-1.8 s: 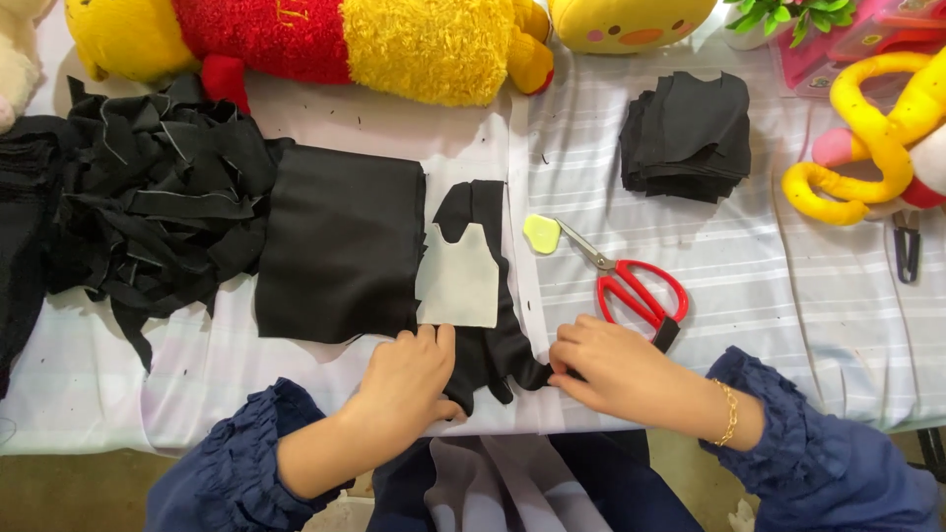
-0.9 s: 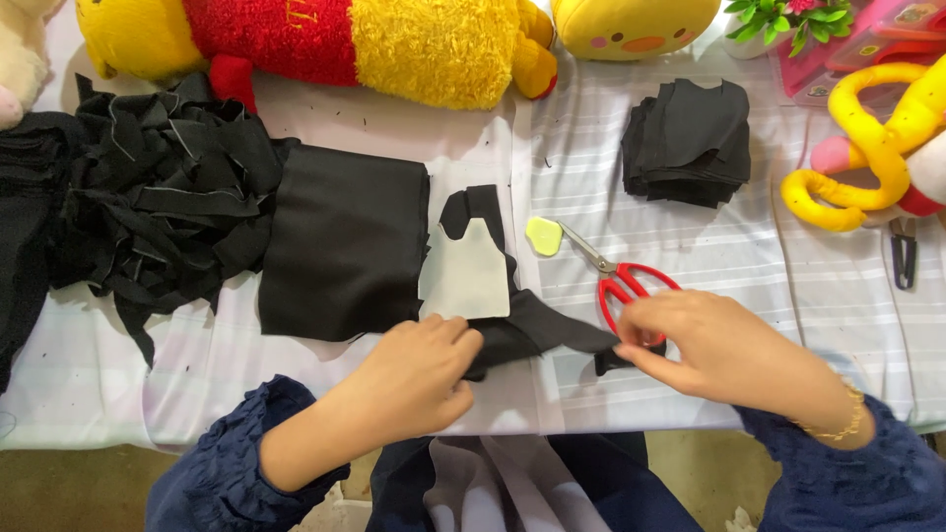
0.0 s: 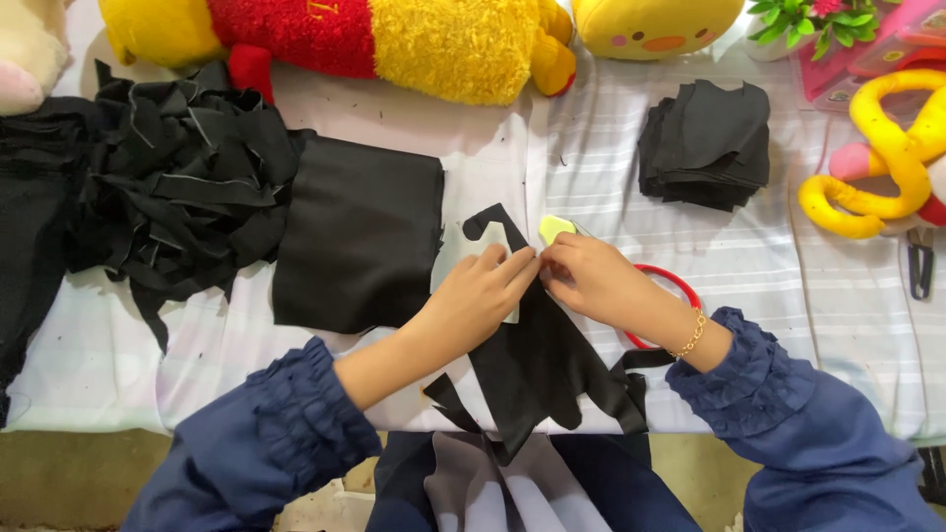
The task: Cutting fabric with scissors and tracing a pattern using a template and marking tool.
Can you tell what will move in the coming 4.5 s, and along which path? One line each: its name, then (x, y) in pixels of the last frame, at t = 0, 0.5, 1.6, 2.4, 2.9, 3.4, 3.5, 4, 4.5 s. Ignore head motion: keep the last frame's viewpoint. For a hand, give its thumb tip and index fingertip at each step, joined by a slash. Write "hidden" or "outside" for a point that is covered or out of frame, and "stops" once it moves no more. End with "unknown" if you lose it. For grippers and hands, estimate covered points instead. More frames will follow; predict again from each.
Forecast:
black fabric scrap with a thin tail: (535, 355) (529, 357) (621, 365) (556, 262) (558, 319) (558, 209) (567, 185) (538, 312) (551, 340)
white vest-shaped template: (470, 263) (482, 278) (478, 238) stops
left hand: (503, 284)/(535, 256) (494, 296)/(508, 272) (474, 270)/(483, 257) (504, 298)/(503, 219) (481, 434)/(479, 412) (426, 189)/(481, 188) (429, 239)/(473, 231) (429, 436)/(415, 455) (491, 321)/(484, 290)
right hand: (548, 282)/(542, 265) (540, 334)/(555, 335) (663, 358)/(656, 320) (624, 278)/(586, 251) (679, 393)/(647, 387) (718, 179)/(713, 152) (713, 199)/(709, 176) (655, 383)/(636, 391) (576, 308)/(568, 295)

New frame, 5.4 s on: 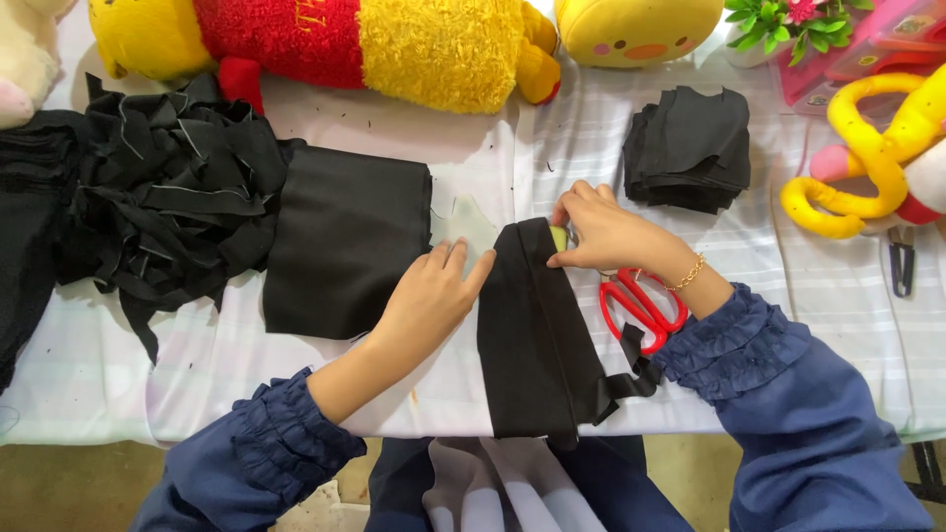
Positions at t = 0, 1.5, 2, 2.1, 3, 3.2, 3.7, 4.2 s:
white vest-shaped template: (463, 236) (623, 206) (573, 247) (574, 243) (621, 234) stops
yellow tailor's chalk: (559, 238) hidden (641, 229) (641, 229) hidden hidden hidden hidden
left hand: (458, 283)/(493, 246) (631, 271)/(634, 212) (523, 355)/(506, 336) (538, 351)/(525, 321) (499, 426)/(490, 432) (501, 439)/(494, 436) (479, 461)/(455, 441) (495, 274)/(475, 269)
right hand: (555, 266)/(562, 226) (675, 205)/(677, 205) (595, 306)/(585, 266) (571, 314)/(548, 269) (623, 390)/(630, 384) (629, 386)/(632, 386) (642, 410)/(642, 413) (542, 254)/(551, 231)

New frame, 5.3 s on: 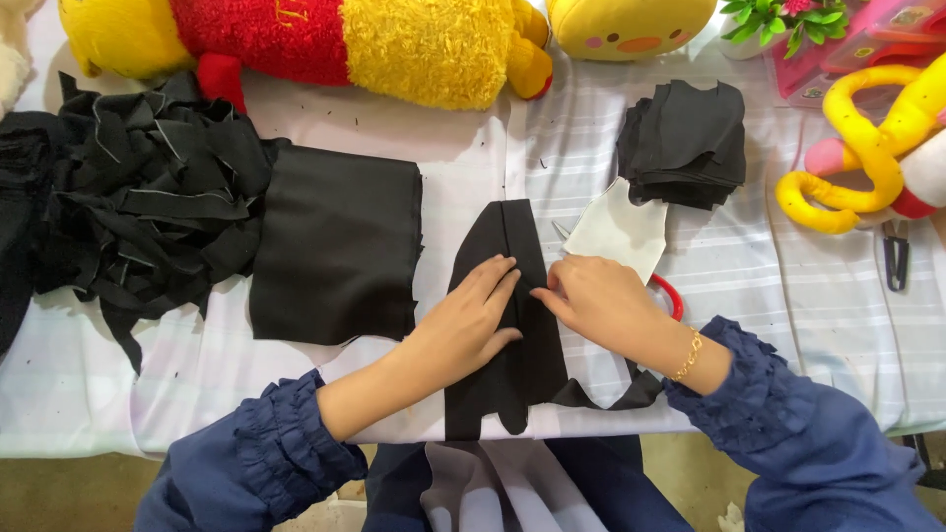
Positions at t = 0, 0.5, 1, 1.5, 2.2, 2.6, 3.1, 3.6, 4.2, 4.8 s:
black fabric scrap with a thin tail: (520, 325) (519, 319) (519, 319) (508, 317) (508, 304) stops
white vest-shaped template: (619, 232) (619, 232) (619, 232) (619, 232) (619, 232) (601, 222) (511, 272) (503, 298) (513, 313) (514, 325)
left hand: (513, 332)/(515, 272) (528, 363)/(515, 270) (532, 359)/(523, 268) (536, 392)/(526, 273) (535, 402)/(523, 270) (537, 404)/(524, 270) (539, 402)/(516, 290) (517, 403)/(491, 277) (507, 410)/(485, 263) (504, 413)/(497, 279)
right hand: (544, 292)/(559, 291) (543, 295)/(550, 283) (562, 295)/(564, 296) (564, 411)/(557, 373) (622, 244)/(664, 239) (629, 241)/(672, 170) (553, 269)/(534, 261) (542, 294)/(530, 301) (540, 314)/(562, 320) (537, 331)/(565, 317)

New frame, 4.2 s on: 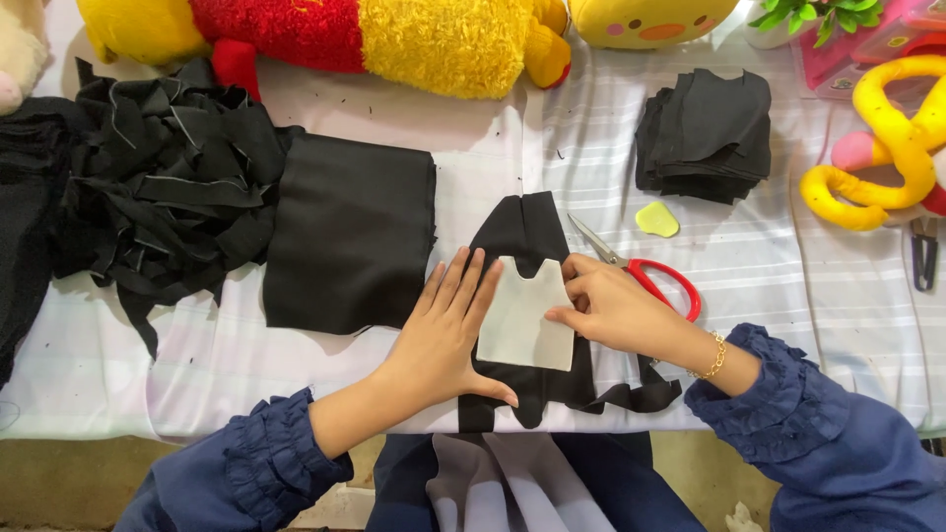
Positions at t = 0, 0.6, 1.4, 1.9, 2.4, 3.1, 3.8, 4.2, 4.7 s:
white vest-shaped template: (526, 315) (527, 327) (525, 334) stops
yellow tailor's chalk: (656, 220) (656, 220) (656, 220) (656, 220) (656, 220) (656, 220) (643, 220) (642, 219) (571, 263)
left hand: (518, 412)/(497, 261) (515, 415)/(509, 278) (512, 413)/(509, 288) (513, 410)/(514, 286) (515, 399)/(487, 268) (531, 342)/(531, 321) (540, 357)/(542, 310) (536, 362)/(542, 310) (547, 375)/(538, 319)
right hand: (553, 314)/(575, 320) (549, 331)/(578, 317) (547, 341)/(535, 258) (551, 336)/(539, 281) (546, 368)/(535, 290) (546, 369)/(533, 289) (640, 232)/(647, 197) (634, 233)/(652, 203) (562, 264)/(563, 248)

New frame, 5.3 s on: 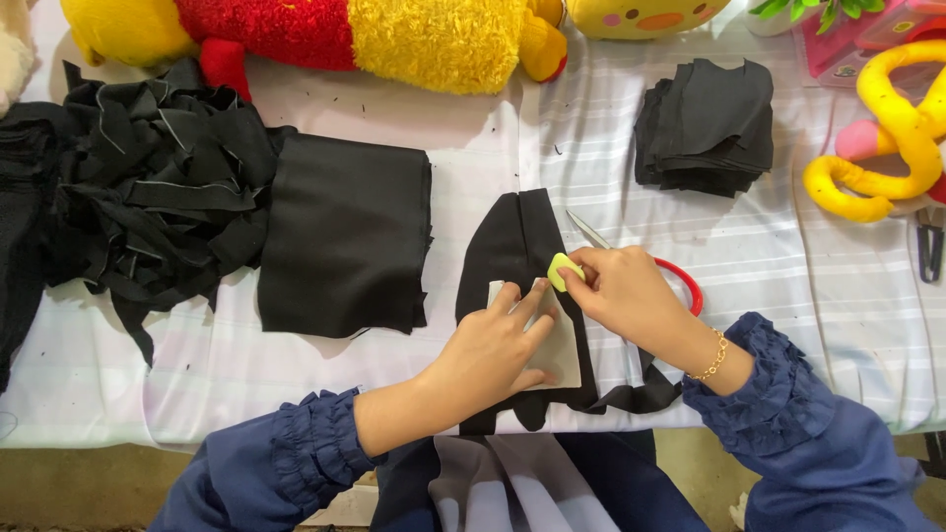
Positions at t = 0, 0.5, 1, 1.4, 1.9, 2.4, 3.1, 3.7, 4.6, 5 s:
yellow tailor's chalk: (565, 272) (573, 298) (579, 273) (538, 272) (539, 274) (536, 285) (526, 300) (525, 290) (520, 275) (515, 270)
right hand: (567, 274)/(565, 271) (576, 302)/(576, 303) (586, 280)/(584, 266) (552, 270)/(539, 263) (556, 274)/(535, 265) (563, 280)/(539, 279) (548, 299)/(531, 295) (542, 291)/(523, 279) (521, 276)/(520, 270) (513, 270)/(513, 270)

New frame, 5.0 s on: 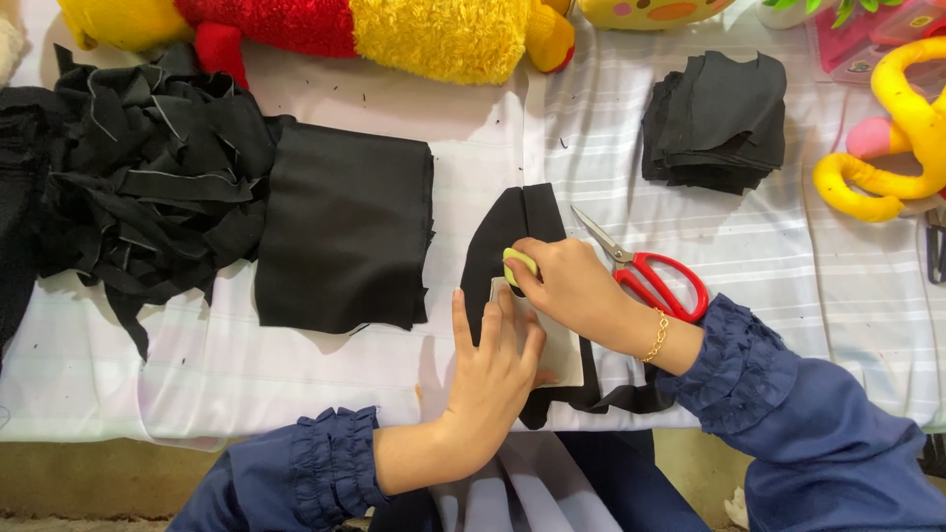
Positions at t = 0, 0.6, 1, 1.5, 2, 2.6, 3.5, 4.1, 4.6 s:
yellow tailor's chalk: (517, 266) (508, 285) (518, 287) (493, 272) (484, 274) (493, 285) (474, 302) (581, 281) (585, 311)
left hand: (551, 371)/(524, 315) (547, 371)/(525, 312) (549, 371)/(525, 310) (551, 370)/(522, 313) (550, 371)/(520, 315) (555, 367)/(526, 317) (551, 367)/(522, 326) (550, 368)/(551, 310) (548, 380)/(546, 315)
right hand: (515, 265)/(515, 266) (541, 290)/(524, 290) (556, 274)/(522, 281) (506, 275)/(497, 266) (499, 282)/(490, 270) (537, 273)/(499, 280) (509, 305)/(481, 301) (583, 276)/(585, 280) (583, 309)/(582, 304)

